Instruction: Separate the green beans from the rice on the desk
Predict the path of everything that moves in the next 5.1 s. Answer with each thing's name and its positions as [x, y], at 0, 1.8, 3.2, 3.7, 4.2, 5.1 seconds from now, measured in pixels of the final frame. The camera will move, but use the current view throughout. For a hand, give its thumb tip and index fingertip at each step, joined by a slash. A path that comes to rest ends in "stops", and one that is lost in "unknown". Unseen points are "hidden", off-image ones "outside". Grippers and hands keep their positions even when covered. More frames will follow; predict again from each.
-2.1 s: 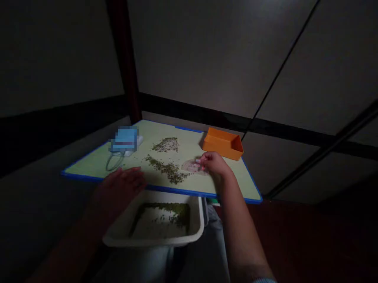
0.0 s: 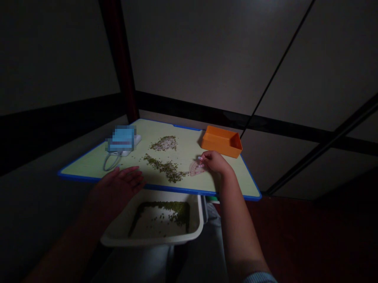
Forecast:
clear pink plastic protractor: [197, 167] [196, 164] [197, 174] [196, 172] [194, 178] [196, 177]
right hand: [201, 160]/[201, 165] [201, 157]/[204, 162] [198, 165]/[201, 170] [198, 162]/[201, 168] [197, 168]/[199, 173] [196, 166]/[199, 172]

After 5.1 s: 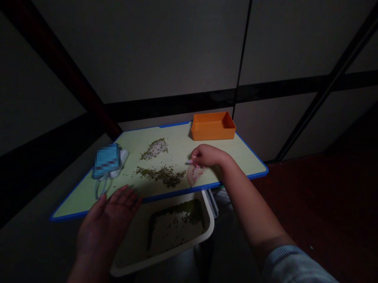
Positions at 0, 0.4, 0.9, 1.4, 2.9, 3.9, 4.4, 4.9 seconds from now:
clear pink plastic protractor: [194, 174] [192, 171] [192, 173] [190, 170] [190, 163] [191, 165] [190, 158] [193, 161]
right hand: [191, 162]/[197, 167] [189, 159]/[196, 164] [189, 161]/[195, 167] [188, 161]/[194, 165] [191, 152]/[196, 157] [193, 155]/[197, 160] [194, 148]/[198, 152] [195, 150]/[199, 154]

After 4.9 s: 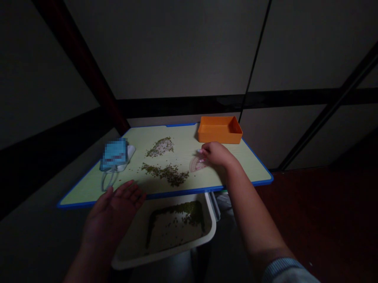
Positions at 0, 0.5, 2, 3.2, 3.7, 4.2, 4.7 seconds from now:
clear pink plastic protractor: [198, 163] [199, 166] [198, 161] [196, 159] [195, 163] [204, 154] [196, 153]
left hand: [113, 188]/[131, 181] [113, 189]/[130, 181] [114, 189]/[130, 181] [114, 189]/[131, 181] [114, 189]/[131, 181] [114, 190]/[131, 181] [122, 191]/[132, 189]
right hand: [201, 152]/[204, 156] [200, 155]/[204, 160] [202, 153]/[206, 156] [200, 154]/[203, 158] [200, 157]/[203, 161] [207, 150]/[212, 151] [203, 149]/[204, 150]

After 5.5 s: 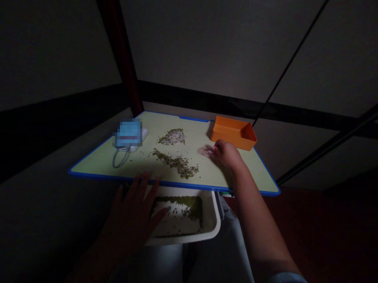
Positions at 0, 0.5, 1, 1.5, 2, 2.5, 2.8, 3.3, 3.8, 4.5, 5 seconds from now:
clear pink plastic protractor: [207, 152] [209, 149] [212, 166] [202, 176] [208, 165] [198, 161] [204, 168] [217, 171] [208, 181] [210, 174] [213, 178]
right hand: [214, 148]/[214, 150] [212, 149]/[213, 143] [220, 165]/[216, 162] [206, 168]/[206, 173] [214, 157]/[215, 165] [203, 154]/[205, 157] [207, 160]/[210, 165] [225, 164]/[225, 169] [214, 173]/[215, 181] [219, 167]/[219, 175] [221, 171]/[221, 178]

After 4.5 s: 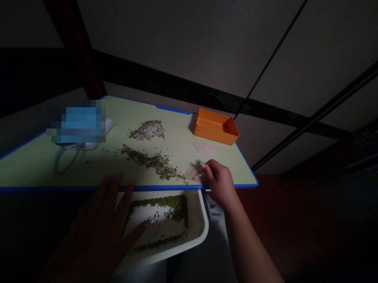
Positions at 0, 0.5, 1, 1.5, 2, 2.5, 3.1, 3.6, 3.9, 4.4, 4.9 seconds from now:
clear pink plastic protractor: [194, 173] [197, 176] [194, 179] [193, 179] [192, 178] [198, 174] [194, 174] [192, 174] [193, 171] [191, 167] [203, 153]
right hand: [204, 165]/[204, 173] [206, 169]/[206, 176] [203, 170]/[203, 178] [201, 170]/[202, 178] [202, 171]/[202, 178] [210, 168]/[209, 175] [204, 168]/[205, 176] [202, 167]/[202, 174] [202, 164]/[203, 172] [200, 161]/[202, 167] [213, 148]/[214, 154]

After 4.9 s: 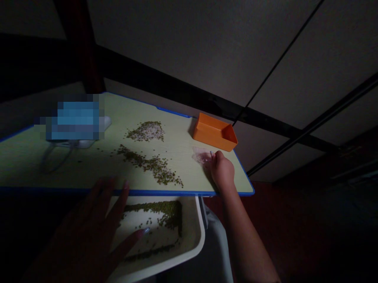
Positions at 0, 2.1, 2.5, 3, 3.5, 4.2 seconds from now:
clear pink plastic protractor: [202, 158] [191, 165] [194, 165] [197, 166] [202, 167] [201, 175]
left hand: [134, 228]/[128, 190] [124, 222]/[125, 185] [120, 222]/[122, 186] [117, 223]/[123, 187] [117, 223]/[123, 187] [122, 226]/[127, 189]
right hand: [213, 154]/[213, 160] [195, 158]/[197, 161] [198, 159]/[199, 162] [203, 162]/[202, 166] [209, 171]/[204, 163] [208, 175]/[203, 165]

